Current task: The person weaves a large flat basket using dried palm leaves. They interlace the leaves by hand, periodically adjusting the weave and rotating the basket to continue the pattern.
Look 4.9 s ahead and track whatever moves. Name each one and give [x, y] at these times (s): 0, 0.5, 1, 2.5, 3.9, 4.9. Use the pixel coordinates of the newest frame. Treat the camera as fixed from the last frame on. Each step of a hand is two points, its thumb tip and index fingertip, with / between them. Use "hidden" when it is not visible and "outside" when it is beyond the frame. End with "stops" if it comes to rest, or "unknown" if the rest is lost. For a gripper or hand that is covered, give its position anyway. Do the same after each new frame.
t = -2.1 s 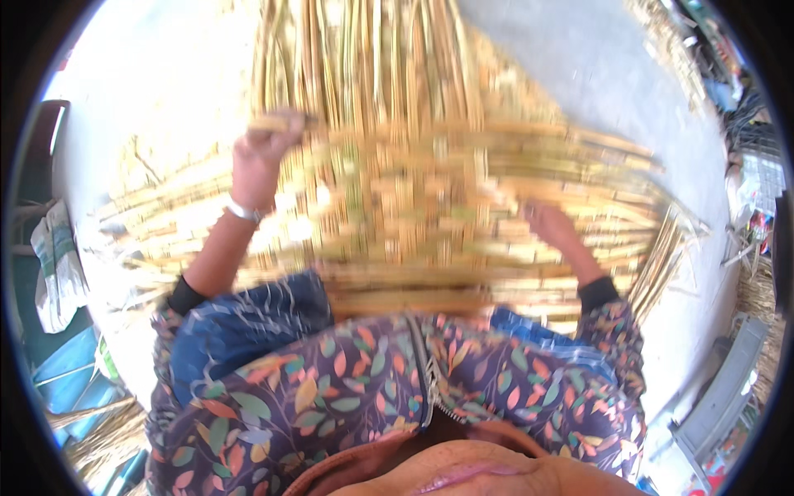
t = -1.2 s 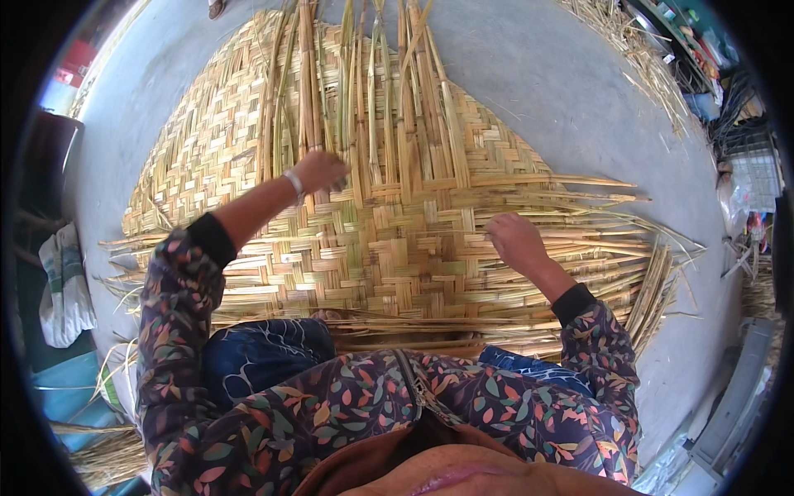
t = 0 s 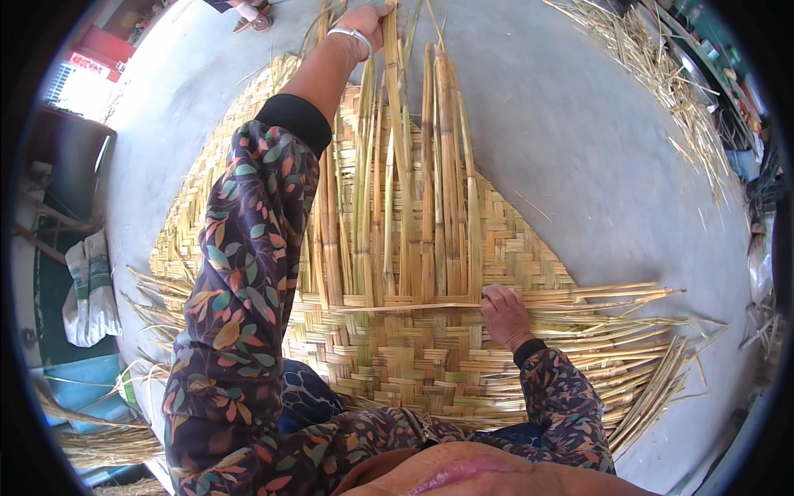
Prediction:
long pale palm strip: [395, 93] [335, 113] [561, 381] [433, 377] [402, 283] [447, 314]
left hand: [394, 5]/[403, 8] outside [519, 372]/[510, 355] [385, 285]/[420, 261] [289, 247]/[289, 240] [354, 330]/[353, 317]
right hand: [488, 310]/[486, 302] [483, 307]/[482, 295] [618, 364]/[597, 333] [456, 420]/[431, 405] [562, 326]/[569, 318] [527, 350]/[531, 339]

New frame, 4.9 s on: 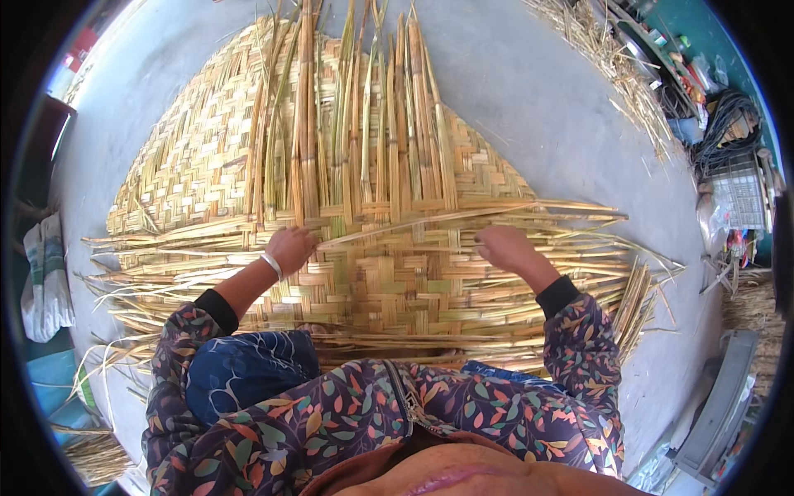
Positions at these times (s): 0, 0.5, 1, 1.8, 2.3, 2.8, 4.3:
long pale palm strip: [403, 224] [377, 235] stops
long golden palm strip: hidden hidden [425, 123] [425, 123] [424, 117] [423, 58] hidden
left hand: [316, 251]/[314, 241] [315, 244]/[309, 241] [356, 141]/[351, 141] [423, 95]/[419, 93] [425, 77]/[417, 77] outside [462, 198]/[470, 151]
right hand: [480, 248]/[482, 242] [452, 206]/[450, 193] [450, 200]/[449, 185] [441, 209]/[442, 191] [440, 209]/[441, 191] [430, 208]/[430, 192] [501, 209]/[495, 195]

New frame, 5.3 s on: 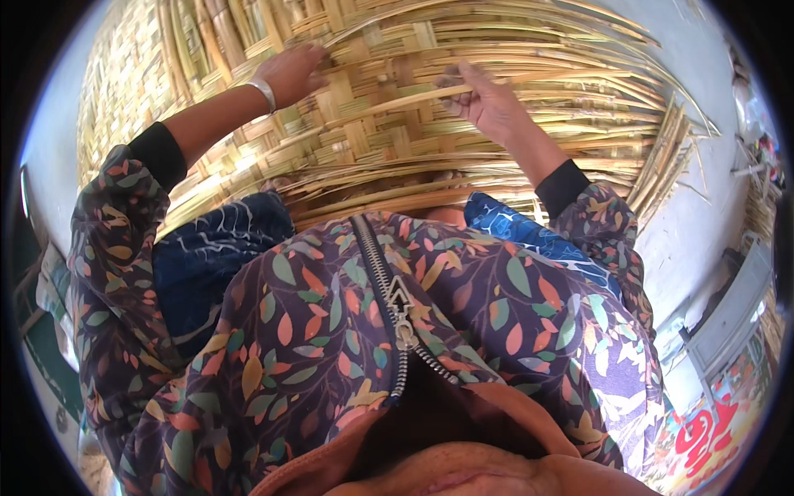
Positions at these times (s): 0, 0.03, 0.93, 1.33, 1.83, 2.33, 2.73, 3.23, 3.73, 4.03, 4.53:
long pale palm strip: [360, 25] [359, 28] [306, 26] stops
long golden palm strip: [416, 98] [420, 100] [410, 52] [400, 46] [372, 40] [290, 23] [241, 21] [259, 25] [267, 20] [265, 11] outside
left hand: [329, 70]/[324, 60] [325, 71]/[320, 62] [339, 77]/[325, 94] [340, 79]/[325, 87] [299, 79]/[289, 82] [266, 31]/[261, 24] outside outside outside outside outside
right hand: [467, 63]/[451, 66] [467, 65]/[452, 68] [467, 26]/[449, 31] [457, 21]/[442, 25] [476, 13]/[466, 14] outside outside outside outside unknown

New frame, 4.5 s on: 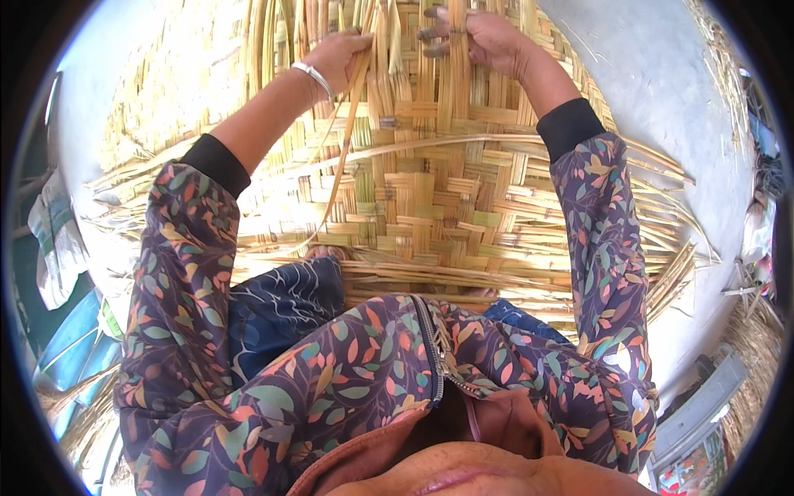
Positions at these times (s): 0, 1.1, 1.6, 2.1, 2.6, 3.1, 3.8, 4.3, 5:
long golden palm strip: [360, 81] [398, 51] [474, 85] [479, 80] [468, 80] [461, 80] [468, 102] [489, 105] [471, 116]
left hand: [368, 47]/[369, 45] [396, 54]/[395, 55] [372, 79]/[368, 81] [356, 80]/[344, 79] [355, 77]/[349, 75] [353, 88]/[346, 82] [395, 130]/[408, 96] [464, 112]/[465, 100] [464, 89]/[454, 91]
right hand: [440, 18]/[428, 20] [467, 22]/[464, 13] [524, 88]/[526, 91] [523, 82]/[509, 80] [519, 84]/[521, 86] [519, 84]/[516, 86] [515, 101]/[515, 104] [519, 106]/[508, 106] [476, 81]/[477, 77]

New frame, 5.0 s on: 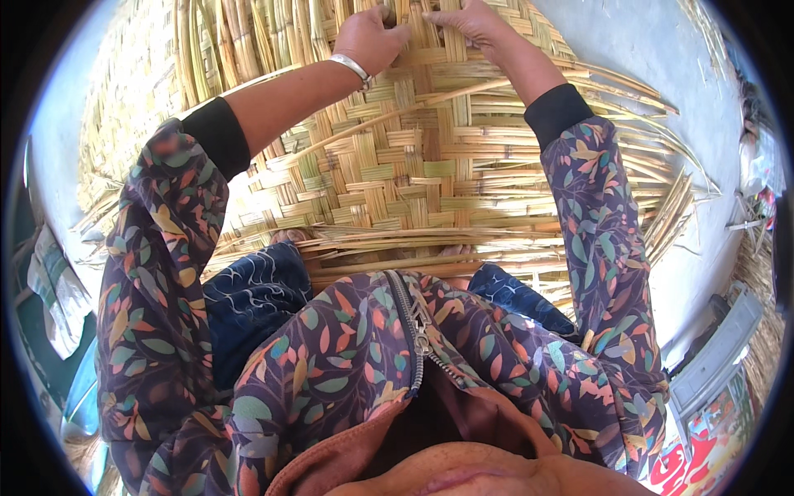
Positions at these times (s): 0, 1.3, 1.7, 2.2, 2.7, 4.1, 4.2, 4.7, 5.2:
yellow palm strip: hidden hidden hidden hidden hidden [272, 98] [276, 94] [296, 64] [307, 54]
left hand: [410, 28]/[399, 31] [404, 31]/[403, 28] [415, 32]/[414, 29] [395, 65]/[401, 30] [393, 70]/[407, 52] [240, 105]/[247, 105] [238, 106]/[249, 104] [266, 68]/[273, 66] [276, 59]/[270, 55]
right hand: [424, 16]/[426, 12] [465, 25]/[479, 14] [487, 30]/[486, 24] [477, 31]/[485, 28] [477, 43]/[485, 39] [309, 90]/[312, 78] [310, 89]/[313, 78] [304, 81]/[315, 74] [292, 78]/[307, 76]

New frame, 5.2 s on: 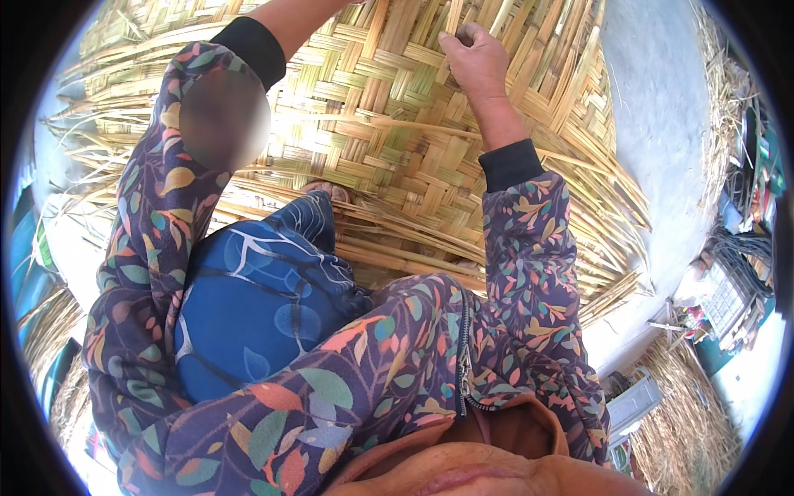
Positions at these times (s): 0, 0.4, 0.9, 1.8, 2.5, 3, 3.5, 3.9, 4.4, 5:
yellow palm strip: [455, 15] [463, 7] [458, 1] outside hidden hidden hidden hidden hidden hidden
left hand: outside outside outside [347, 5]/outside [352, 1]/outside outside outside [360, 4]/outside [365, 16]/[371, 8] [364, 2]/outside
right hand: [444, 35]/[451, 39] [447, 33]/[452, 38] [430, 34]/[435, 22] [427, 39]/[428, 30] [435, 30]/[434, 28] [440, 28]/[441, 28] [449, 20]/[446, 17] [460, 28]/[454, 21] [461, 43]/[464, 36] [458, 40]/[461, 36]

